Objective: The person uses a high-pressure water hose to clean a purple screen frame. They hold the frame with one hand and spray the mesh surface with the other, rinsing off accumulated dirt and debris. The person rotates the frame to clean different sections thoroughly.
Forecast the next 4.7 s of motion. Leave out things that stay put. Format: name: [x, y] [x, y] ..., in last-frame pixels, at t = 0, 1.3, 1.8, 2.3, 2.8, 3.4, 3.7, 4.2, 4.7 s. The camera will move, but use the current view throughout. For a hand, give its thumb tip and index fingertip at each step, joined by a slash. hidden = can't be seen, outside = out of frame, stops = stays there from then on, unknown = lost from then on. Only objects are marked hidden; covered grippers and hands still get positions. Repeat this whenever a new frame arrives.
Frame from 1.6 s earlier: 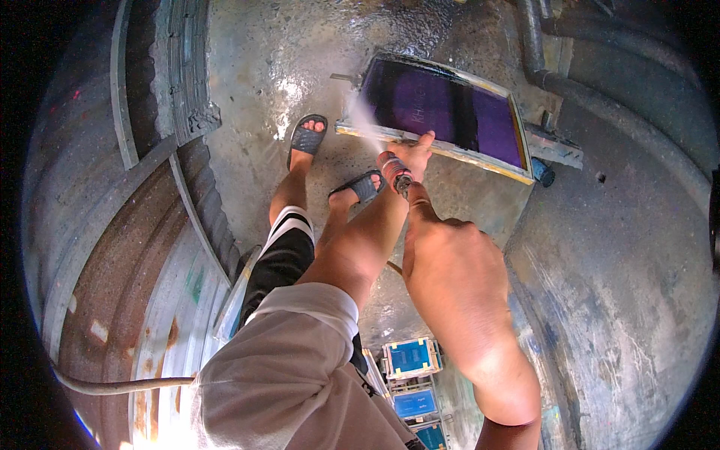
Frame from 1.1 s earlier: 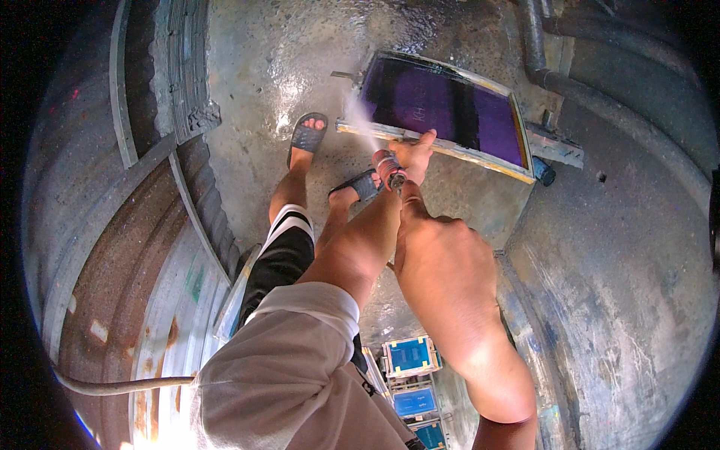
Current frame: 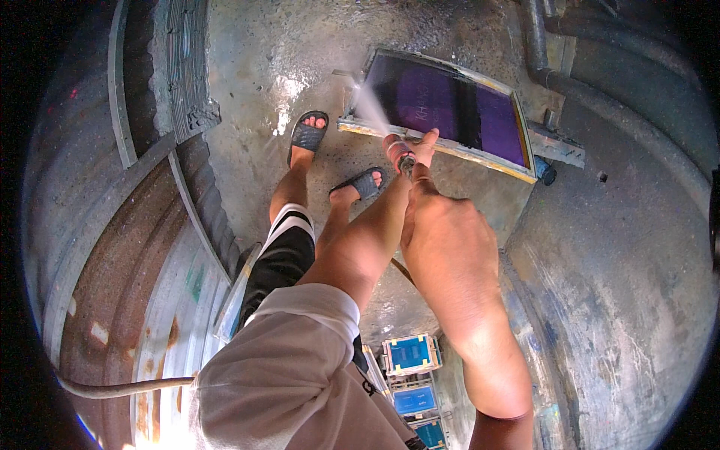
water hose with red spray nozzle: [402, 157] [393, 153] [399, 164] [402, 151] [398, 135] [402, 134] [404, 126] [403, 116] [419, 107]
left hand: [429, 131]/[398, 134] [428, 132]/[402, 134] [432, 132]/[414, 139] [435, 130]/[408, 131] [433, 130]/[410, 136] [435, 130]/[416, 140] [437, 135]/[412, 135] [423, 130]/[418, 125] [437, 126]/[432, 123]
right hand: [425, 210]/[428, 181] [414, 211]/[417, 181] [426, 227]/[429, 194] [423, 203]/[429, 177] [419, 185]/[426, 170] [421, 182]/[427, 168] [423, 167]/[427, 145] [423, 150]/[426, 141] [435, 136]/[439, 128]

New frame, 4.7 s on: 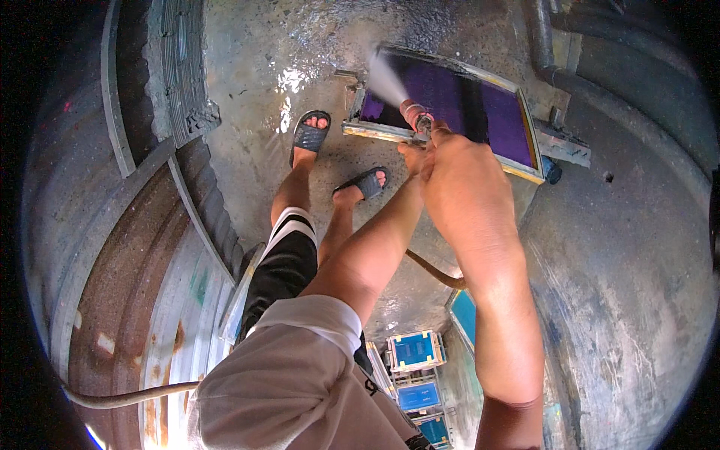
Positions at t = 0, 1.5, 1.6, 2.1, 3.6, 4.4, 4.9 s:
water hose with red spray nozzle: [419, 118] [417, 103] [416, 102] [420, 99] [439, 149] [439, 116] [496, 177]
left hand: [436, 129]/[432, 125] [439, 130]/[427, 130] [438, 130]/[426, 131] [441, 129]/[426, 130] [407, 122]/[404, 129] [440, 135]/[431, 143] [449, 134]/[427, 137]
right hand: [436, 149]/[440, 139] [418, 142]/[436, 128] [426, 138]/[437, 125] [442, 130]/[438, 126] [459, 195]/[454, 171] [464, 157]/[459, 137] [527, 228]/[521, 206]

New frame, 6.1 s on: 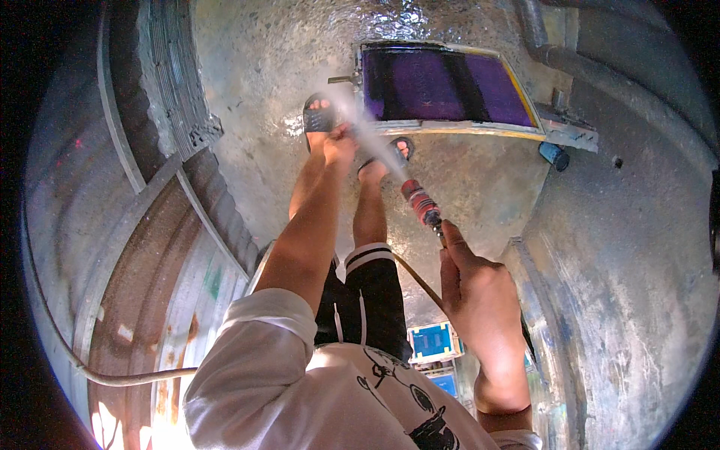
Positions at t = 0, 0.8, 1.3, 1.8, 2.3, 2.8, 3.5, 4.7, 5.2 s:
water hose with red spray nozzle: [422, 204] [407, 178] [405, 163] [403, 134] [400, 96] [402, 93] [404, 92] [410, 110] [418, 174]
left hand: [351, 130]/[345, 118] [354, 130]/[353, 130] [352, 127]/[356, 131] [353, 129]/[355, 131] [352, 128]/[354, 131] [353, 129]/[356, 131] [352, 127]/[355, 132] [350, 128]/[351, 130] [343, 127]/[345, 130]
right hand: [450, 260]/[453, 231] [429, 225]/[432, 196] [426, 204]/[427, 183] [427, 166]/[425, 151] [425, 124]/[413, 103] [428, 118]/[414, 99] [432, 116]/[415, 95] [435, 140]/[429, 136] [430, 224]/[432, 196]

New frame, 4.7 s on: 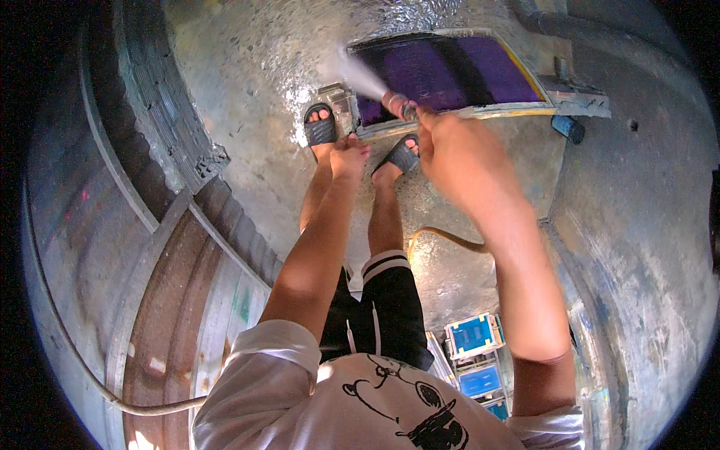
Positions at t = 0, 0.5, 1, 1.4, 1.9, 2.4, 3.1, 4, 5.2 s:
water hose with red spray nozzle: [401, 107] [422, 175] [446, 168] [450, 163] [448, 152] [442, 142] [459, 160] [450, 169] [450, 175]
left hand: [354, 134]/[355, 137] [347, 134]/[350, 137] [357, 131]/[341, 122] [364, 136]/[339, 125] [353, 132]/[338, 129] [360, 134]/[338, 132] [365, 135]/[343, 129] [372, 134]/[349, 128] [372, 134]/[350, 123]
right hand: [433, 136]/[427, 132] [442, 228]/[441, 196] [464, 214]/[461, 189] [463, 204]/[460, 182] [458, 192]/[456, 168] [452, 179]/[448, 158] [472, 201]/[469, 177] [473, 218]/[469, 189] [476, 219]/[474, 193]

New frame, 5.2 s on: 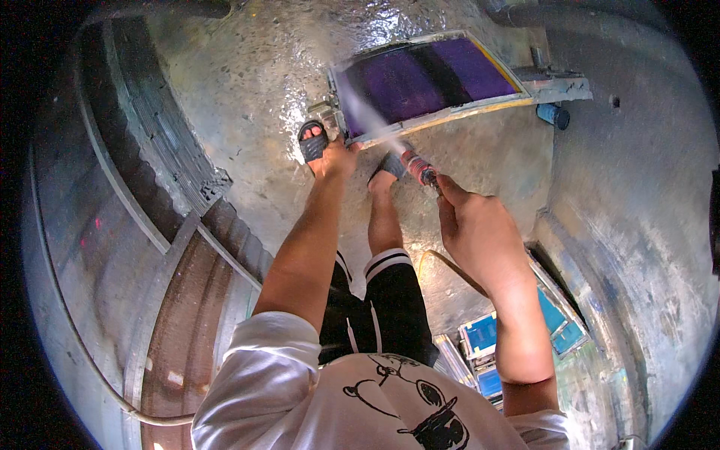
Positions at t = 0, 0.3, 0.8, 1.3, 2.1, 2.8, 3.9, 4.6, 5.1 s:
water hose with red spray nozzle: [420, 169] [421, 162] [414, 163] [410, 158] [387, 159] [405, 131] [391, 111] [409, 139] [405, 133]
left hand: [359, 143]/[338, 136] [360, 146]/[352, 144] [355, 145]/[350, 146] [356, 144]/[352, 146] [346, 146]/[346, 145] [338, 142]/[335, 141] [343, 134]/[339, 143] [383, 119]/[400, 133] [382, 111]/[397, 128]
right hand: [448, 205]/[445, 182] [448, 197]/[446, 177] [439, 195]/[437, 174] [436, 194]/[433, 171] [414, 213]/[411, 192] [429, 150]/[421, 150] [413, 134]/[412, 127] [432, 168]/[427, 154] [431, 164]/[428, 160]

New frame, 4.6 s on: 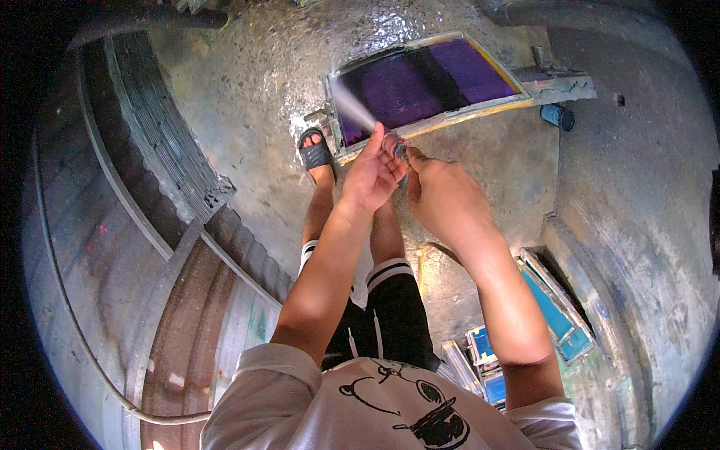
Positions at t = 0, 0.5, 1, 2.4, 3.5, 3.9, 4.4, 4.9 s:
water hose with red spray nozzle: [396, 147] [391, 142] [390, 138] [382, 128] [400, 158] [496, 188] [572, 232] [573, 237]
left hand: [373, 127]/[392, 141] [372, 119]/[387, 136] [367, 121]/[387, 134] [370, 154]/[394, 159] [406, 162]/[413, 163] [441, 116]/[437, 126] [447, 112]/[445, 113] [457, 101]/[450, 112]
right hand: [420, 178]/[415, 163] [418, 173]/[416, 170] [418, 170]/[419, 177] [414, 159]/[410, 141] [433, 202]/[429, 178] [523, 253]/[522, 221] [579, 291]/[583, 269] [575, 297]/[583, 275]

